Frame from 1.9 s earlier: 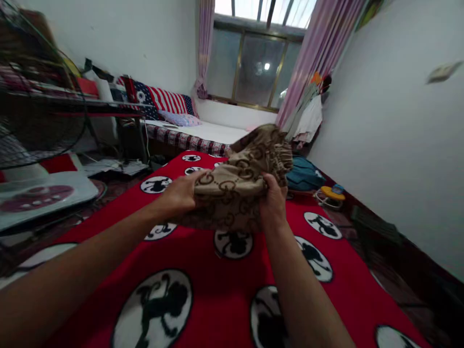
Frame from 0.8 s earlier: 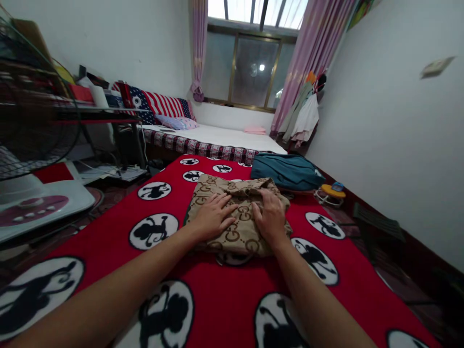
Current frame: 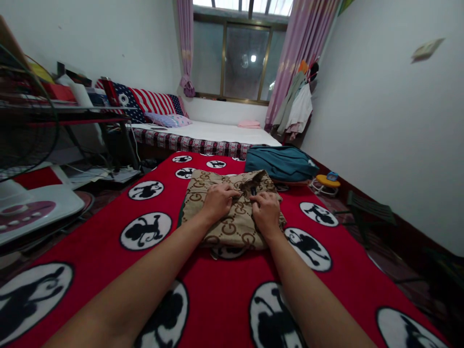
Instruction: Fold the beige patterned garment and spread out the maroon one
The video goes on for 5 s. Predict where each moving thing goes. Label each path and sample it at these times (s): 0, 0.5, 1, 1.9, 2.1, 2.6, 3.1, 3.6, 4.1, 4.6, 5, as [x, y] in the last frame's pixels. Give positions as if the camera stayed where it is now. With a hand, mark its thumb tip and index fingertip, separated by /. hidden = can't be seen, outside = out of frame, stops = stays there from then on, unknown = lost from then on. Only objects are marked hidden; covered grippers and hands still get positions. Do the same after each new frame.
beige patterned garment: [232, 209] [232, 211] [233, 212] [232, 211] [229, 211] [229, 210] [231, 211] [234, 209] [232, 207] [220, 212] [220, 212]
left hand: [231, 198]/[240, 196] [244, 197]/[257, 195] [253, 182]/[256, 173] unknown
right hand: [255, 202]/[249, 199] [252, 206]/[248, 205] [250, 207]/[246, 204] [251, 206]/[246, 203] [251, 206]/[246, 202] [262, 200]/[256, 193] [270, 205]/[266, 192] [279, 197]/[281, 198] [283, 198]/[280, 197] [249, 198]/[247, 191] [246, 198]/[245, 188]

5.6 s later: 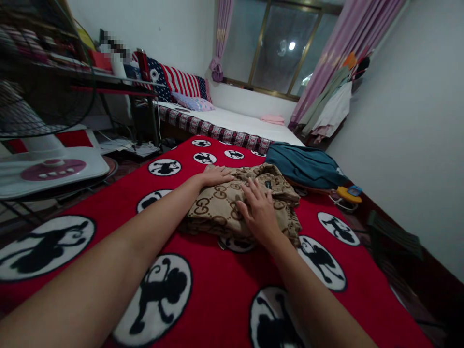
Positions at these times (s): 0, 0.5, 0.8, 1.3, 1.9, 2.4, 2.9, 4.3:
beige patterned garment: [236, 203] [236, 203] [236, 203] [236, 203] [236, 203] [236, 203] [236, 203] [251, 199]
right hand: [237, 203]/[237, 185] [240, 198]/[236, 192] [226, 245]/[227, 244] [245, 222]/[241, 222] [366, 157]/[350, 153] [425, 149]/[398, 151] [266, 181]/[271, 166] [275, 194]/[295, 188]

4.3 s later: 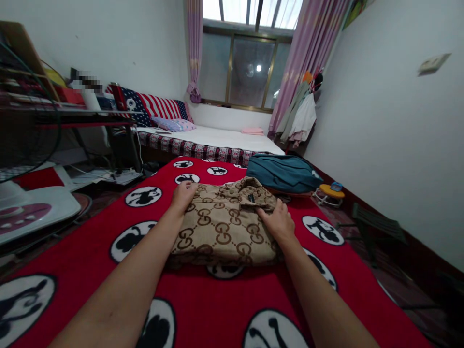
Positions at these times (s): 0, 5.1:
stack of teal and yellow clothes: [283, 173] [218, 174]
right hand: [258, 208]/[276, 199] [217, 179]/[238, 178]

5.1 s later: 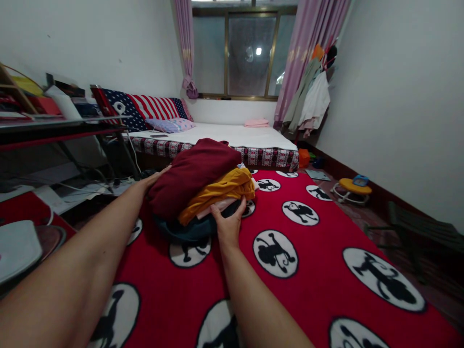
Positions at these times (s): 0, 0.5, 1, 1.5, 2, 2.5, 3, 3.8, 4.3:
maroon sweatshirt: [192, 174] [180, 180] [132, 200] [130, 185] [129, 171] [125, 176] [181, 258] [237, 330] [232, 324]
stack of teal and yellow clothes: [210, 208] [201, 212] [168, 228] [178, 210] [176, 188] [134, 213] stops
right hand: [214, 204]/[244, 196] [207, 215]/[230, 192] [175, 230]/[201, 197] [185, 226]/[204, 201] [186, 225]/[204, 203] [235, 325]/[231, 289] [308, 274]/[303, 260] [277, 309]/[276, 278] [238, 315]/[238, 289]

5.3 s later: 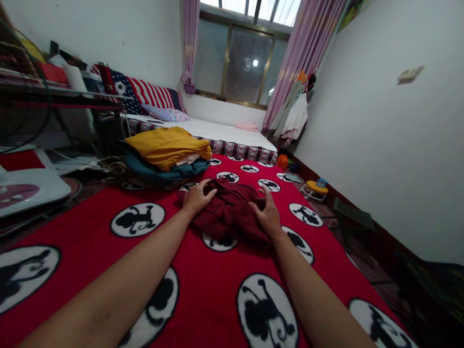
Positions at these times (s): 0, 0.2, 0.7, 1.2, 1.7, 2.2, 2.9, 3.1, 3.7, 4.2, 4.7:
maroon sweatshirt: [229, 213] [229, 210] [232, 213] [237, 215] [239, 216] [248, 208] [248, 207] [252, 204] [222, 228] [231, 228] [259, 200]
left hand: [216, 190]/[212, 181] [219, 192]/[215, 182] [196, 175]/[202, 175] [217, 184]/[215, 186] [228, 185]/[227, 182] [234, 199]/[235, 184] [221, 200]/[218, 186] [225, 182]/[223, 179] [224, 181]/[218, 174] [227, 222]/[226, 193] [224, 172]/[240, 172]
right hand: [252, 201]/[261, 187] [235, 205]/[244, 184] [225, 207]/[219, 206] unknown

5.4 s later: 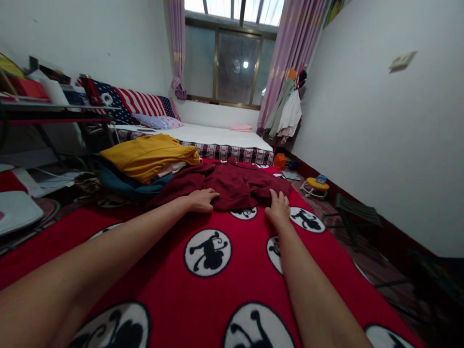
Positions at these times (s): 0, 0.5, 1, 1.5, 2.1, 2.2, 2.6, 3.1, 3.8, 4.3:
maroon sweatshirt: [228, 186] [238, 184] [235, 232] [242, 222] [226, 224] [228, 222] [223, 225] [225, 216] [237, 248] [237, 248]
left hand: [209, 207]/[221, 197] [205, 190]/[213, 190] [175, 232]/[183, 230] [169, 202]/[177, 193] [152, 186]/[162, 183] [168, 204]/[176, 201] [149, 274]/[183, 255] [139, 249]/[144, 256] [225, 202]/[224, 195] [225, 202]/[224, 194]
right hand: [268, 207]/[271, 190] [296, 194]/[292, 188] [332, 165]/[337, 155] [192, 271]/[190, 229] [177, 257]/[171, 247] [204, 246]/[193, 242] [312, 258]/[283, 241] [311, 253]/[304, 254] [297, 204]/[301, 198] [296, 193]/[296, 189]

